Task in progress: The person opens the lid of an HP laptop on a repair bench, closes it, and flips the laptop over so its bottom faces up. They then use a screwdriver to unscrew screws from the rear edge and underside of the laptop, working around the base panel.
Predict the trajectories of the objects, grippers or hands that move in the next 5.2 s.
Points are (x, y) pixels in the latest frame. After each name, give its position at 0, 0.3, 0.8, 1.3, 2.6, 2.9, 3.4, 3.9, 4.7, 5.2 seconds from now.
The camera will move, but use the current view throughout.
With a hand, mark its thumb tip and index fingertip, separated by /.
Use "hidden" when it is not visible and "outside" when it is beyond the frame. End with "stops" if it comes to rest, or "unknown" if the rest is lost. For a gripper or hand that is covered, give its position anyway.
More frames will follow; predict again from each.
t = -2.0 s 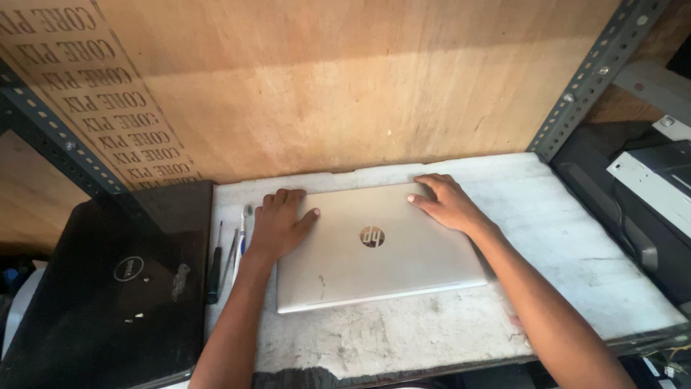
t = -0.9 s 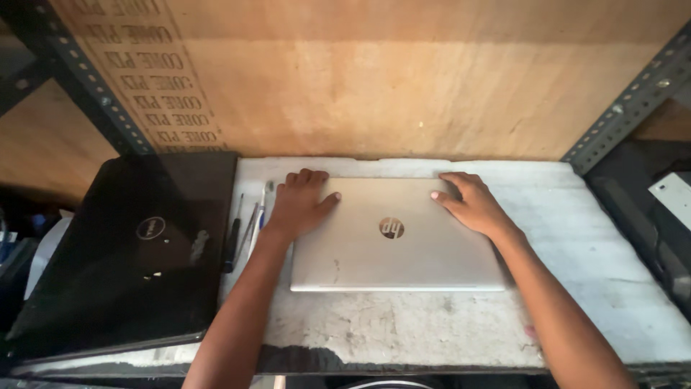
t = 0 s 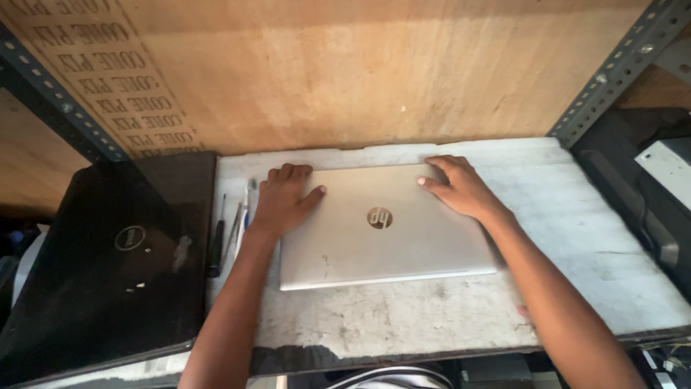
silver HP laptop: (382, 225) (382, 225) (382, 225) (382, 225) (382, 225) (382, 225) (382, 225) (383, 222) (390, 215) (392, 210)
left hand: (321, 192)/(308, 171) (327, 191)/(313, 169) (326, 191)/(312, 169) (327, 191)/(312, 168) (340, 205)/(320, 165) (340, 205)/(318, 165) (329, 184)/(300, 155) (312, 175)/(280, 159) (299, 172)/(286, 152) (294, 158)/(282, 150)
right hand: (422, 182)/(428, 161) (428, 180)/(434, 157) (426, 181)/(430, 159) (425, 181)/(430, 159) (417, 190)/(424, 160) (416, 190)/(423, 160) (421, 181)/(432, 155) (439, 165)/(469, 192) (465, 151)/(457, 160) (489, 137)/(489, 147)

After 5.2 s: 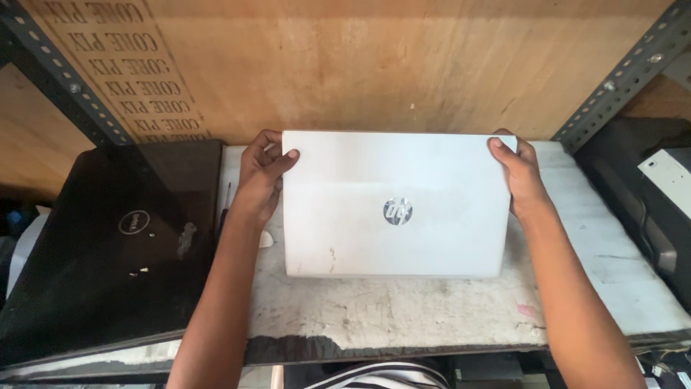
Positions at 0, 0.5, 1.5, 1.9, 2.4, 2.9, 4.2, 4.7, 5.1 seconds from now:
silver HP laptop: (397, 206) (397, 208) (392, 207) (388, 208) (390, 209) (402, 211) (434, 198) (424, 206) (421, 210)
left hand: (298, 151)/(287, 142) (291, 160)/(275, 145) (291, 155)/(278, 143) (285, 158)/(272, 145) (286, 159)/(274, 144) (291, 161)/(284, 144) (331, 161)/(319, 132) (329, 167)/(321, 145) (329, 171)/(322, 149)
right hand: (493, 139)/(493, 150) (500, 143)/(497, 146) (483, 141)/(479, 144) (480, 142)/(479, 149) (432, 139)/(457, 93) (409, 169)/(404, 159) (440, 247)/(456, 233) (419, 253)/(440, 238) (419, 251)/(436, 240)

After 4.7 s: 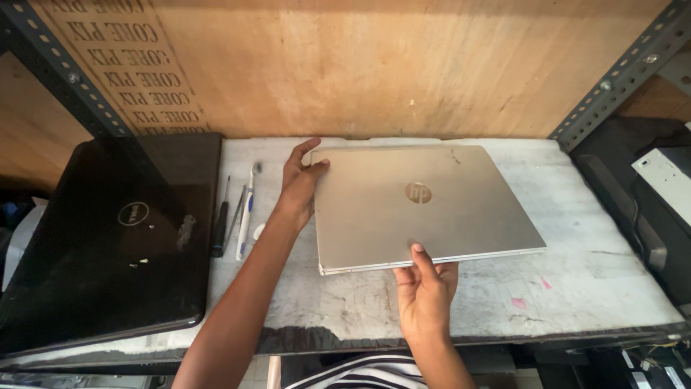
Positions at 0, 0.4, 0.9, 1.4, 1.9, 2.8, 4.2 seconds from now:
silver HP laptop: (421, 202) (418, 206) (413, 213) (411, 214) (424, 211) (409, 237) (395, 215)
left hand: (328, 162)/(320, 140) (328, 165)/(321, 144) (324, 173)/(319, 155) (321, 168)/(322, 159) (328, 168)/(323, 164) (315, 157)/(341, 152) (332, 265)/(344, 255)
right hand: (415, 248)/(436, 233) (415, 246)/(432, 235) (412, 272)/(416, 257) (407, 273)/(414, 258) (412, 262)/(433, 247) (501, 233)/(474, 224) (370, 164)/(402, 178)

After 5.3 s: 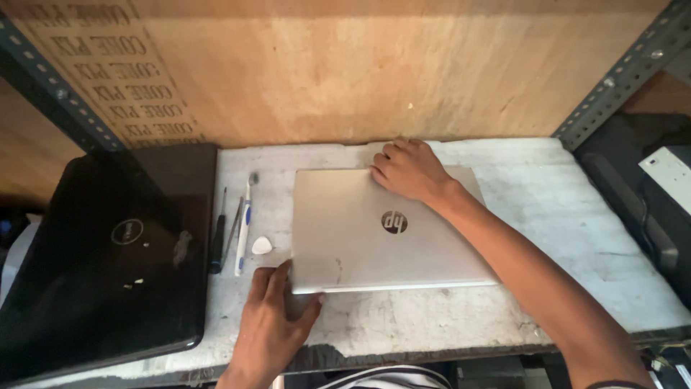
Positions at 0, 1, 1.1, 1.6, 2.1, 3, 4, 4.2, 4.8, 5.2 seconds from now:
silver HP laptop: (393, 227) (399, 222) (399, 219) (395, 206) (391, 190) (389, 189) (392, 205) (396, 218) (395, 224) (393, 225)
left hand: (317, 298)/(290, 261) (309, 281)/(291, 270) (307, 284)/(294, 262) (309, 283)/(294, 260) (308, 284)/(295, 261) (306, 284)/(292, 262) (305, 285)/(285, 251) (291, 288)/(276, 244) (302, 288)/(293, 260) (328, 284)/(309, 250)
right hand: (372, 170)/(384, 166) (417, 252)/(422, 248) (415, 237)/(419, 233) (424, 116)/(420, 113) (403, 57)/(421, 53) (430, 18)/(419, 38) (441, 123)/(443, 118) (445, 194)/(442, 189) (432, 285)/(423, 277) (433, 292)/(434, 273)

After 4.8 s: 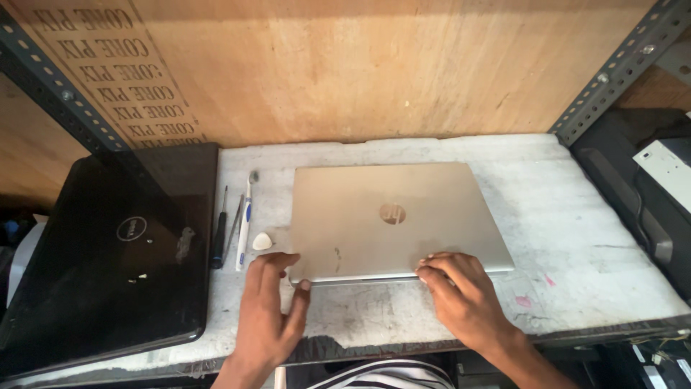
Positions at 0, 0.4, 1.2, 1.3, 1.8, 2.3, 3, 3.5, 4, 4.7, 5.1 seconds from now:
silver HP laptop: (394, 221) (393, 222) (393, 221) (394, 216) (405, 165) (418, 158) (453, 70) (426, 155) (404, 207) (396, 220) (397, 221)
left hand: (302, 284)/(293, 257) (328, 280)/(309, 247) (321, 297)/(305, 245) (313, 283)/(302, 244) (298, 174)/(289, 145) (300, 175)/(267, 135) (362, 195)/(363, 186) (296, 175)/(300, 169) (317, 196)/(307, 204) (318, 211)/(300, 225) (317, 212)/(298, 221)
right hand: (432, 280)/(422, 272) (432, 288)/(433, 270) (495, 256)/(504, 237) (505, 255)/(513, 233) (418, 178)/(429, 129) (354, 160)/(346, 144) outside (613, 119)/(573, 98) (496, 198)/(495, 183) (476, 214)/(476, 209) (473, 207)/(482, 223)

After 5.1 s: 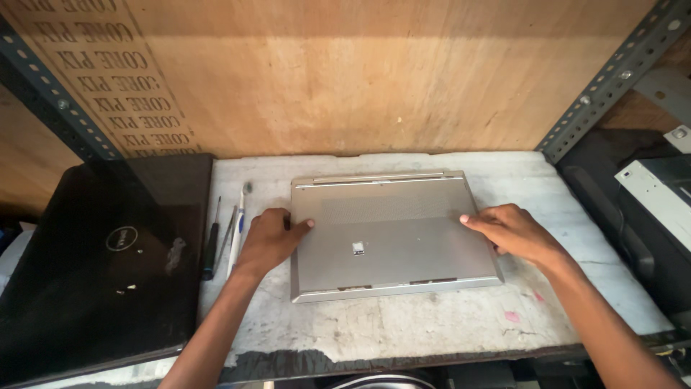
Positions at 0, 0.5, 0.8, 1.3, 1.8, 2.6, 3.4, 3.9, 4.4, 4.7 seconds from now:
white and blue toothbrush: (239, 229) (239, 229) (239, 229) (239, 229) (239, 229) (239, 229) (239, 229) (244, 234) (250, 208) (253, 195)
metal tweezers: (227, 238) (227, 238) (227, 238) (227, 238) (227, 238) (227, 238) (245, 235) hidden hidden hidden
left hand: (310, 224)/(291, 233) (306, 225)/(287, 233) (294, 213)/(292, 216) (209, 239)/(200, 241) (213, 231)/(213, 235) (218, 224)/(213, 218) (220, 223)/(219, 212) (238, 237)/(234, 210) (309, 187)/(301, 179) (320, 213)/(293, 209)
right hand: (464, 221)/(473, 236) (465, 217)/(472, 232) (476, 220)/(484, 229) (514, 204)/(508, 201) (495, 215)/(491, 213) (490, 216)/(482, 213) (506, 224)/(503, 213) (516, 247)/(515, 234) (464, 312)/(482, 305) (473, 280)/(482, 272)

